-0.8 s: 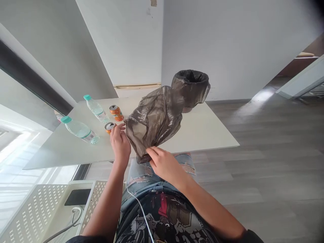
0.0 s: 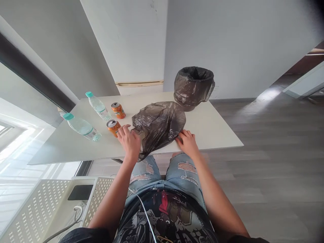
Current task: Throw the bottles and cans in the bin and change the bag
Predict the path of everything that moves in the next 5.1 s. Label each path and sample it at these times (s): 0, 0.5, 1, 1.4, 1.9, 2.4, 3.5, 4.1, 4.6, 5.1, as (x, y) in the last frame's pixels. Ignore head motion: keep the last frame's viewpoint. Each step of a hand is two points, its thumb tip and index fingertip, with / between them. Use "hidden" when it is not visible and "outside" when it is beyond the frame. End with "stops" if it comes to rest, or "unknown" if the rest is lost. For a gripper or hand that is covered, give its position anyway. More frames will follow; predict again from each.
spare black plastic bag: (158, 126) (158, 126) (162, 132) (161, 130) (166, 131) (168, 133) (165, 133) (168, 131) (172, 132) (160, 132)
left hand: (133, 131)/(134, 127) (137, 128)/(138, 128) (134, 129)/(129, 120) (159, 140)/(158, 130) (161, 129)/(163, 120) (171, 122)/(171, 115) (145, 115)/(144, 110) unknown
right hand: (177, 138)/(176, 137) (183, 137)/(180, 137) (197, 139)/(192, 136) (185, 125)/(186, 126) (190, 120)/(186, 114) (174, 124)/(174, 118) (200, 126)/(202, 130) (204, 130)/(195, 127) (201, 126)/(196, 119) (153, 137)/(153, 123)

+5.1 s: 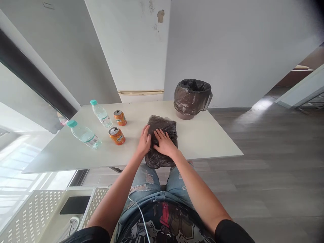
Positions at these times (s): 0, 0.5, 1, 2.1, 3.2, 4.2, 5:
spare black plastic bag: (161, 140) (160, 141) (161, 141) (154, 150) (155, 143) stops
left hand: (149, 135)/(151, 126) (154, 140)/(157, 133) (148, 146)/(152, 144) (137, 156)/(139, 154) (141, 148)/(143, 141) (153, 147)/(151, 137) (150, 145)/(149, 137)
right hand: (154, 145)/(154, 131) (160, 135)/(161, 127) (175, 137)/(169, 133) (172, 173)/(168, 155) (167, 142)/(167, 135) (156, 146)/(152, 138) (161, 143)/(157, 136)

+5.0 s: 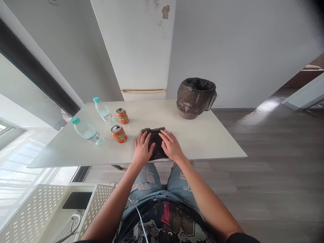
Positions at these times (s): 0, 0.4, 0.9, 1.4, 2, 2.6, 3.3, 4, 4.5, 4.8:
spare black plastic bag: (155, 142) (156, 144) (159, 145) (162, 144) (162, 143) (162, 144) (161, 144) (162, 143) (163, 144) (162, 150)
left hand: (152, 143)/(151, 135) (145, 162)/(148, 158) (148, 151)/(147, 149) (151, 144)/(150, 134) (159, 145)/(161, 137) (160, 145)/(161, 136) (169, 146)/(169, 136) (149, 142)/(149, 134) (147, 149)/(147, 146) (150, 163)/(156, 153)
right hand: (163, 141)/(158, 135) (173, 160)/(166, 151) (173, 150)/(171, 151) (170, 141)/(171, 139) (159, 143)/(157, 135) (164, 142)/(162, 134) (170, 142)/(167, 134) (178, 137)/(176, 130) (157, 162)/(154, 149) (169, 161)/(159, 159)

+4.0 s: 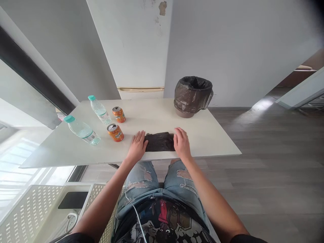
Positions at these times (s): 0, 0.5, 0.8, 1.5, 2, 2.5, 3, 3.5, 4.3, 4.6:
spare black plastic bag: (159, 142) (160, 143) (159, 149) (163, 141) (162, 139) (160, 138) (205, 135) (216, 136) stops
left hand: (146, 141)/(146, 133) (144, 148)/(144, 145) (147, 162)/(153, 152) (157, 138)/(158, 131) (157, 141)/(159, 133) (141, 137)/(146, 135) stops
right hand: (175, 136)/(173, 129) (154, 161)/(151, 148) (166, 160)/(156, 158) (167, 141)/(170, 134) (160, 145)/(157, 138) (153, 144)/(151, 135) (195, 134)/(197, 130) (205, 135)/(207, 127) (207, 135)/(208, 130) (205, 135)/(207, 131)

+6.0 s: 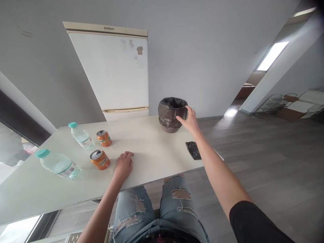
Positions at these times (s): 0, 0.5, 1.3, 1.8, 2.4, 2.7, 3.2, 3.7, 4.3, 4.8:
small mauve trash bin: (172, 115) (170, 116) (143, 131) (142, 138) stops
translucent black bin liner: (173, 111) (171, 110) (144, 125) (144, 133) stops
clear bottle with teal cap: (60, 165) (60, 165) (60, 165) (60, 165) (57, 166) (17, 150) (144, 121) (142, 125) (140, 130) (140, 130)
clear bottle with teal cap: (82, 137) (82, 137) (82, 137) (82, 137) (82, 137) (82, 137) (82, 137) (82, 137) (82, 137) (73, 119)
left hand: (129, 160)/(134, 157) (129, 160)/(134, 157) (126, 162)/(131, 165) (104, 178)/(111, 181) (68, 162)/(44, 165) (59, 144)/outside (146, 119)/(143, 115) (146, 129)/(146, 131) (86, 116)/(80, 111) (69, 114)/(56, 107)
right hand: (179, 117)/(186, 107) (171, 114)/(179, 109) (143, 136)/(151, 124) (172, 154)/(172, 157) (173, 157)/(173, 158) stops

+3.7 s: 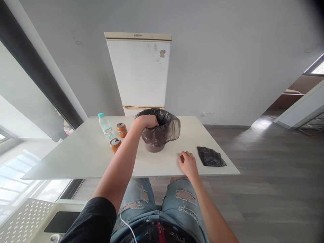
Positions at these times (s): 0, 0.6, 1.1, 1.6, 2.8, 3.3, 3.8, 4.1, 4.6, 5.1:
clear bottle with teal cap: (106, 126) (106, 126) (103, 109) (154, 111) hidden hidden hidden hidden hidden hidden
orange soda can: (115, 144) (115, 144) (115, 144) (115, 144) (118, 140) (149, 120) (156, 125) (156, 125) (156, 125) hidden
orange soda can: (122, 130) (122, 130) (122, 130) (122, 130) (122, 130) (122, 130) (122, 130) (123, 129) (128, 98) (151, 118)
left hand: (158, 126)/(158, 128) (112, 108)/(107, 103) (100, 105)/(92, 99) (156, 105)/(155, 97) (120, 135)/(116, 133) (154, 115)/(151, 110) (125, 130)/(120, 124) (125, 130)/(121, 126) (128, 95)/(118, 90) (150, 111)/(146, 107)

